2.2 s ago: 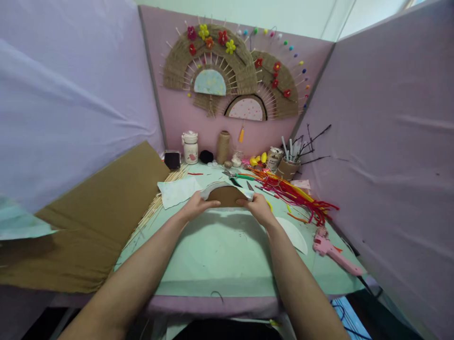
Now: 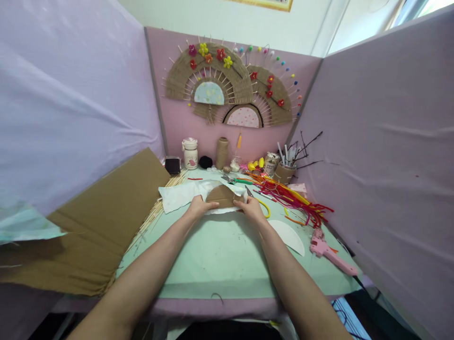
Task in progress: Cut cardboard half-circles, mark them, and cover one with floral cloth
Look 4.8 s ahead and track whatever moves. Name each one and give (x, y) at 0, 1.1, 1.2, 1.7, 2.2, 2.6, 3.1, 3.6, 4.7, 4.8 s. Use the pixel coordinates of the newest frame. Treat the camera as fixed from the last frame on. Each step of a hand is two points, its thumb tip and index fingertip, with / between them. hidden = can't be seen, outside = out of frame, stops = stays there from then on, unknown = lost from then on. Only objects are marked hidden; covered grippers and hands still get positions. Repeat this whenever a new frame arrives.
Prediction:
cardboard half-circle with pale cloth backing: (222, 197) (222, 211) (223, 211) (222, 213) (225, 211) (223, 213) (226, 205) (226, 202) (224, 191) (217, 193)
left hand: (221, 204)/(213, 198) (222, 202)/(220, 194) (222, 201)/(220, 196) (223, 202)/(221, 200) (222, 199)/(221, 196) (223, 201)/(222, 200) (221, 200)/(220, 195) (221, 202)/(220, 199) (224, 198)/(224, 190) (219, 194)/(218, 188)

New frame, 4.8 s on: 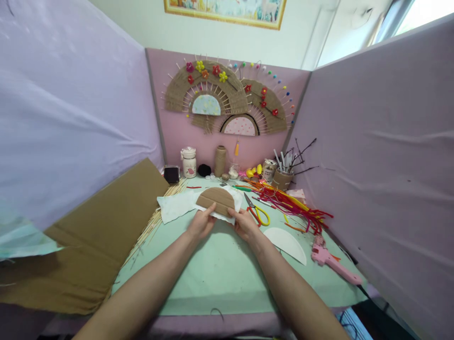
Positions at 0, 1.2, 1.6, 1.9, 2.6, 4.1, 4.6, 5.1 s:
cardboard half-circle with pale cloth backing: (216, 201) (222, 214) (222, 227) (223, 229) (224, 229) (239, 231) (233, 226) (228, 222)
large brown cardboard sheet: (92, 246) (92, 246) (92, 246) (92, 246) (92, 246) (134, 234) stops
left hand: (218, 202)/(217, 196) (211, 199)/(214, 198) (218, 209)/(221, 207) (220, 209)/(222, 207) (217, 205)/(222, 206) (116, 285)/(125, 273) unknown
right hand: (228, 208)/(228, 207) (234, 204)/(230, 202) (233, 207)/(229, 207) (228, 213)/(228, 210) (227, 212)/(227, 209) (106, 339)/(99, 330) (159, 282)/(157, 279) (226, 206)/(224, 208)

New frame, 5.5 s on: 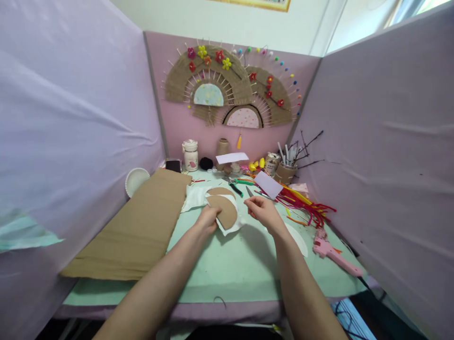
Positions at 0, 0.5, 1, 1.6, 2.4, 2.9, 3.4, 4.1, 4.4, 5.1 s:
cardboard half-circle with pale cloth backing: (225, 212) (204, 190) (185, 200) (180, 202) stops
lilac paper sheet: (268, 184) (268, 184) (268, 187) (218, 214) (227, 226) (224, 220) (227, 219) (228, 221) (238, 236) (238, 234)
left hand: (224, 209)/(222, 200) (203, 188)/(197, 177) (198, 194)/(190, 179) (223, 211)/(226, 208) (223, 219)/(229, 213) (214, 213)/(221, 207) (216, 212)/(224, 206) (220, 218)/(224, 212) (238, 253)/(234, 232) (243, 247)/(238, 255)
right hand: (245, 199)/(245, 205) (277, 191)/(288, 187) (277, 196)/(282, 193) (228, 239)/(224, 239) (253, 246)/(242, 241) (248, 250)/(241, 236) (246, 246)/(234, 235) (252, 242)/(242, 238) (255, 255)/(246, 255) (259, 253)/(262, 257)

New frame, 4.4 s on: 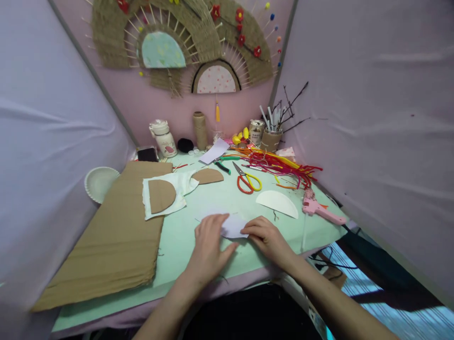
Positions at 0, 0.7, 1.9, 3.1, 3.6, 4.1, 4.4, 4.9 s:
lilac paper sheet: (226, 224) (224, 219) (223, 218) (220, 217) (211, 190) (195, 196) stops
left hand: (230, 236)/(224, 216) (236, 226)/(233, 234) (234, 222)/(231, 226) (234, 223)/(230, 223) (233, 212)/(225, 206) (215, 200)/(213, 197) stops
right hand: (248, 232)/(239, 234) (252, 228)/(256, 231) (252, 221)/(256, 225) (241, 218)/(244, 222) (243, 197)/(245, 203) (225, 203)/(226, 204) (226, 204)/(226, 206) (227, 202)/(225, 202)

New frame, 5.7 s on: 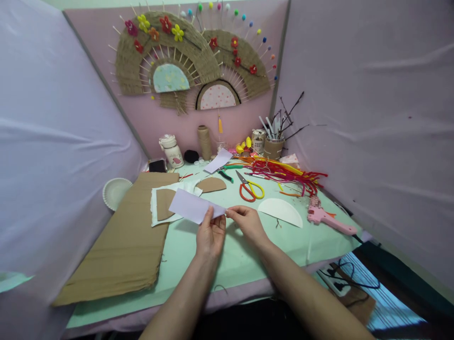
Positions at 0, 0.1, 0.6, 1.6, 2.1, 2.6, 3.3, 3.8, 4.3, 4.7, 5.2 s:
lilac paper sheet: (195, 207) (195, 207) (194, 207) (195, 207) (201, 201) (205, 202) (210, 208) (208, 213) (209, 213) (222, 212) (221, 199)
left hand: (213, 209)/(209, 207) (212, 209)/(209, 207) (213, 208)/(209, 207) (216, 209)/(211, 208) (221, 211)/(219, 213) (219, 216)/(218, 218) (220, 218)/(220, 219) (211, 221)/(216, 224) (211, 223)/(217, 228) (218, 226)/(221, 240) (216, 213)/(219, 221)
right hand: (225, 210)/(225, 212) (224, 211)/(225, 212) (225, 211)/(226, 212) (227, 211)/(228, 217) (230, 208)/(232, 215) (232, 207)/(234, 215) (225, 214)/(228, 218) (231, 214)/(230, 222) (240, 212)/(233, 223) (231, 224)/(239, 232) (232, 208)/(232, 213)

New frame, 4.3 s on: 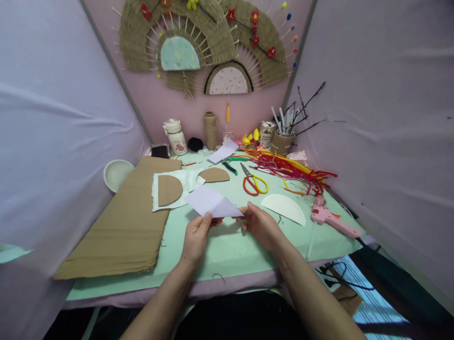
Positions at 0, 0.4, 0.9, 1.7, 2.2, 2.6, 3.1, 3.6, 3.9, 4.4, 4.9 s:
lilac paper sheet: (212, 203) (226, 203) (225, 190) (213, 184) (224, 183) (230, 189) (231, 193) (231, 194) (229, 198) (227, 202) (227, 204)
red and yellow scissors: (252, 182) (252, 182) (252, 182) (259, 198) (250, 246) (248, 246) (247, 247) stops
left hand: (213, 213)/(218, 219) (221, 216)/(223, 230) (220, 204)/(222, 212) (204, 193)/(205, 196) (213, 192)/(214, 196) (219, 197)/(221, 202) (220, 200)/(221, 207) (221, 200)/(222, 208) (221, 200)/(223, 208) (219, 200)/(222, 210) (221, 203)/(224, 213)
right hand: (244, 204)/(235, 215) (235, 215)/(242, 224) (237, 200)/(236, 205) (260, 210)/(260, 209) (261, 283)/(249, 254) (256, 279)/(246, 255) (248, 276)/(246, 256) (240, 261)/(250, 258) (241, 262)/(250, 259) (241, 263)/(251, 260) (244, 268)/(247, 260)

